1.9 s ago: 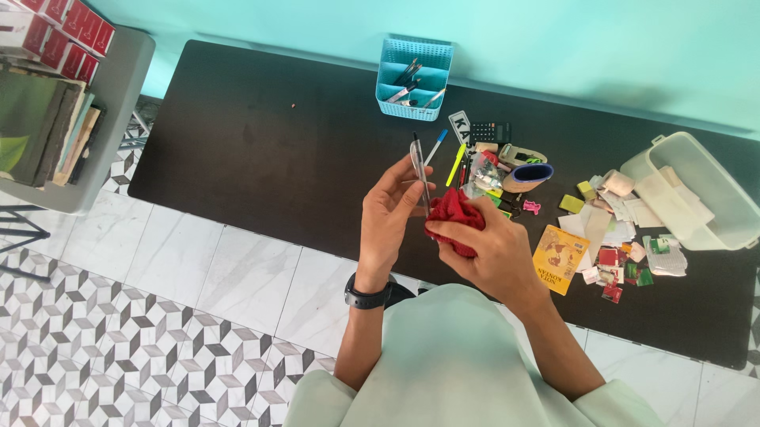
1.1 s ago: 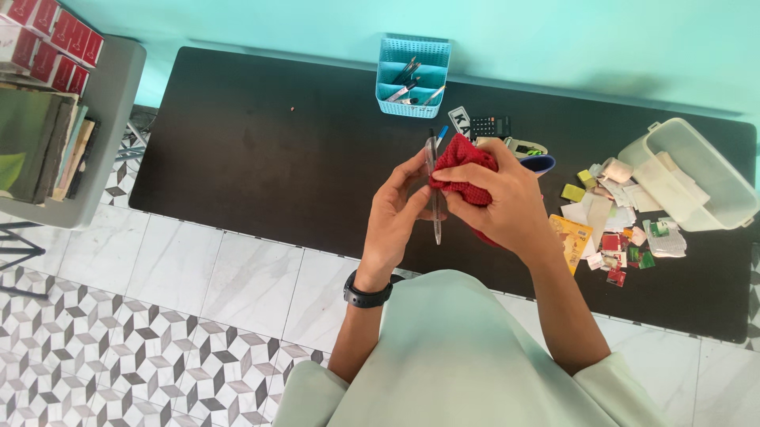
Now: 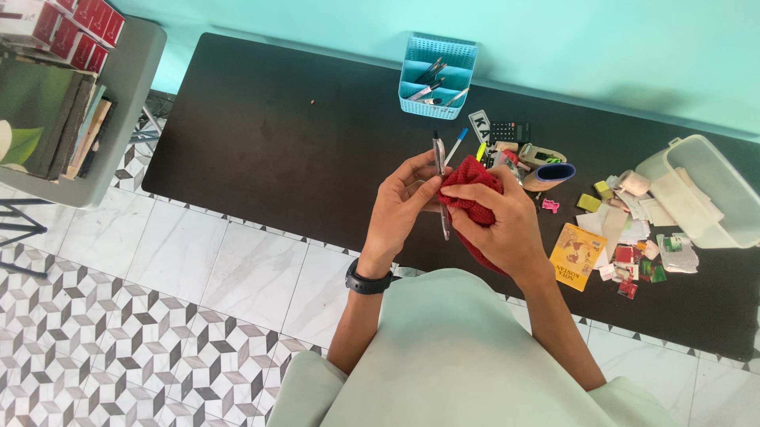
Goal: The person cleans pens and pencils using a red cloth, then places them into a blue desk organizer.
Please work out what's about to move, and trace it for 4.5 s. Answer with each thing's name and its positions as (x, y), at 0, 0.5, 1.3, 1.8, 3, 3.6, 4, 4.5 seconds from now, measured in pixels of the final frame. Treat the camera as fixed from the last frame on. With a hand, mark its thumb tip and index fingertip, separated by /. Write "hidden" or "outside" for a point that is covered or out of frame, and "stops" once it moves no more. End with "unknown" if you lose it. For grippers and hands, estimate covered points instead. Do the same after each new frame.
red cloth: (473, 195) (476, 155) (483, 206) (482, 194) (469, 197) (482, 176) (504, 159) (502, 178)
clear pen with black tip: (442, 185) (448, 196) (447, 181) (454, 206) (434, 172) (452, 185) (464, 207) (467, 199)
left hand: (435, 180)/(438, 151) (442, 189)/(452, 168) (442, 176)/(444, 148) (447, 194)/(440, 159) (430, 159)/(409, 120) (447, 173)/(442, 145) (463, 189)/(456, 163) (462, 183)/(463, 157)
right hand: (452, 214)/(449, 189) (455, 167)/(453, 145) (464, 229)/(460, 205) (465, 220)/(461, 196) (453, 225)/(448, 200) (459, 205)/(460, 178) (482, 180)/(484, 157) (476, 196)/(478, 172)

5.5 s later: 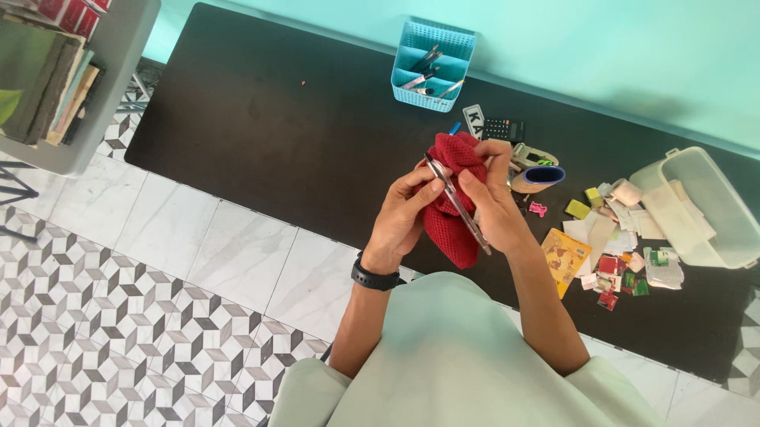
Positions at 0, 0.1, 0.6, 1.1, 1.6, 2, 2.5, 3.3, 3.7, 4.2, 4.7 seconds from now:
red cloth: (454, 199) (448, 198) (431, 185) (430, 184) (446, 207) (448, 201) (448, 198) (446, 199) (434, 183) (440, 184) (441, 184)
clear pen with black tip: (457, 203) (453, 198) (448, 188) (476, 161) (478, 157) (450, 188) (433, 185) (459, 214) (435, 182) (417, 152) (422, 155)
left hand: (438, 180)/(449, 175) (435, 180)/(445, 173) (433, 178)/(427, 156) (414, 183)/(418, 171) (431, 238)/(434, 176) (407, 201)/(431, 171) (427, 203)/(433, 199) (424, 195)/(427, 184) (410, 179)/(416, 177) (426, 183)/(427, 175) (428, 194)/(426, 156)
right hand: (465, 170)/(473, 146) (455, 175)/(463, 150) (450, 205)/(464, 193) (469, 188)/(481, 186) (481, 175)/(488, 166) (458, 200)/(464, 197) (452, 214)/(450, 199) (466, 224)/(470, 212) (454, 222)/(464, 208) (447, 206)/(452, 196) (450, 210)/(454, 207)

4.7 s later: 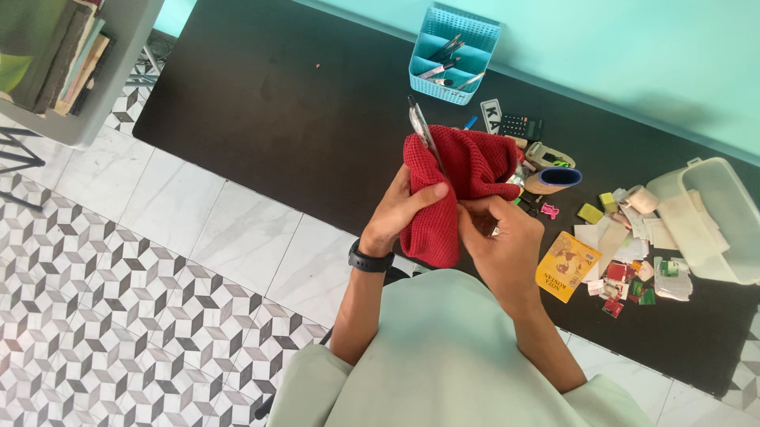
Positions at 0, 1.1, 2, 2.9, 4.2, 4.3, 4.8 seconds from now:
red cloth: (451, 180) (455, 191) (453, 206) (456, 229) (440, 185) (439, 183) (448, 180)
clear pen with black tip: (433, 149) (464, 191) (438, 166) (454, 163) (437, 175) (436, 176) (435, 165)
left hand: (438, 190)/(438, 150) (448, 175)/(452, 167) (451, 194)/(453, 181) (459, 221)/(461, 204) (418, 177)/(431, 175) (415, 175)/(428, 173) (407, 178)/(427, 167)
right hand: (459, 208)/(463, 205) (478, 233)/(493, 232) (494, 218)/(505, 215) (455, 151)/(455, 150) (452, 190)/(460, 181) (455, 196)/(460, 184) (455, 202)/(456, 179)

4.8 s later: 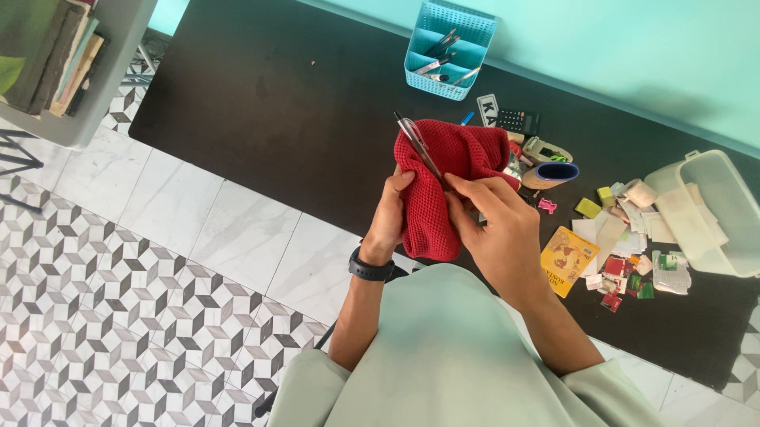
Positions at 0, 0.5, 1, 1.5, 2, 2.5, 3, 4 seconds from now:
red cloth: (444, 176) (444, 191) (433, 177) (447, 193) (446, 180) (449, 191) (429, 171) (439, 189)
clear pen with black tip: (429, 160) (429, 148) (441, 197) (439, 156) (436, 175) (459, 133) (449, 189) (489, 206)
left hand: (403, 174)/(423, 163) (424, 179)/(443, 185) (397, 165)/(415, 176) (427, 178)/(447, 185) (406, 168)/(429, 174) (438, 185)/(451, 184) (401, 166)/(415, 162) (423, 182)/(431, 180)
right hand: (450, 197)/(450, 174) (451, 192)/(449, 170) (457, 233)/(459, 212) (457, 195)/(456, 174) (451, 212)/(453, 191) (467, 182)/(477, 163) (469, 220)/(471, 204) (515, 184)/(521, 171)

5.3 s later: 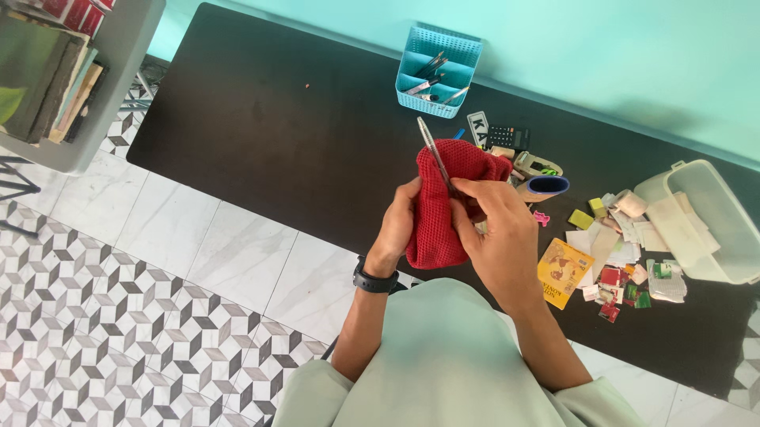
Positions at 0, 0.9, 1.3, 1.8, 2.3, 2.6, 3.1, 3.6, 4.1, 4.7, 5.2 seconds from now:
red cloth: (446, 199) (445, 202) (448, 204) (444, 201) (440, 228) (431, 237) (413, 228) (403, 191) (392, 206) (397, 210) (401, 225)
clear pen with black tip: (441, 164) (460, 208) (452, 195) (446, 184) (445, 202) (437, 220) (450, 117) (443, 75) (432, 93) (454, 94) (454, 94)
white pen with blue cap: (458, 135) (458, 135) (458, 135) (458, 135) (458, 135) (458, 135) (458, 135) (458, 135) (458, 135) (448, 100) (465, 84)
left hand: (408, 176)/(445, 186) (426, 180)/(444, 180) (428, 183)/(445, 183) (431, 182)/(443, 183) (434, 204)/(446, 206) (429, 215)/(442, 219) (413, 212)/(423, 213) (390, 168)/(401, 178) (379, 183)/(389, 191) (383, 186)/(393, 196) (382, 204)/(394, 207)
right hand: (454, 203)/(456, 181) (463, 232)/(461, 212) (457, 220)/(466, 209) (457, 217)/(465, 207) (458, 183)/(450, 166) (439, 182)/(437, 182) (494, 93)/(492, 96) (465, 87)/(471, 88) (442, 102)/(445, 105) (445, 172)/(459, 179) (461, 164)/(455, 164)

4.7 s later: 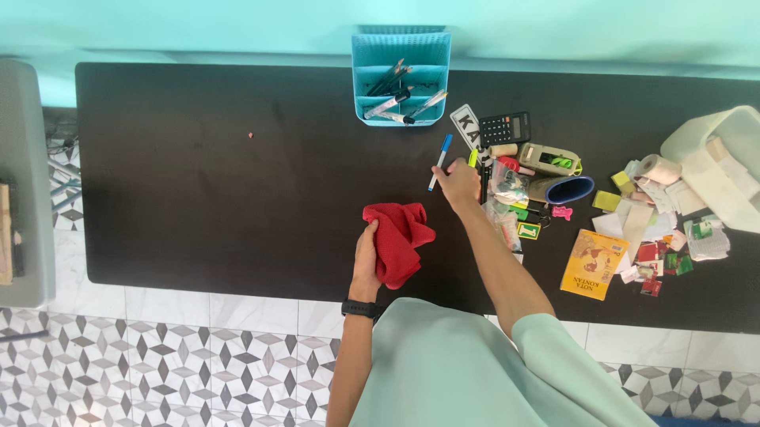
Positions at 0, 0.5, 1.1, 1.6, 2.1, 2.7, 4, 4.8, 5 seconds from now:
red cloth: (398, 240) (410, 263) (462, 314) (440, 336) (427, 340) (425, 335) (417, 326) (385, 314) (388, 315)
white pen with blue cap: (439, 163) (450, 181) (477, 348) (476, 402) (426, 403) (384, 420) (385, 416) (401, 407) (403, 412)
left hand: (373, 220)/(387, 222) (382, 251)/(395, 242) (424, 314)/(441, 289) (407, 337)/(418, 320) (392, 340)/(406, 327) (404, 331)/(416, 315) (387, 317)/(400, 297) (349, 305)/(366, 293) (352, 307)/(367, 292)
right hand: (433, 166)/(450, 168) (461, 189)/(453, 185) (500, 357)/(498, 339) (487, 398)/(492, 380) (468, 399)/(465, 381) (434, 386)/(435, 388) (436, 393)/(433, 388) (432, 389)/(438, 384) (433, 388)/(439, 384)

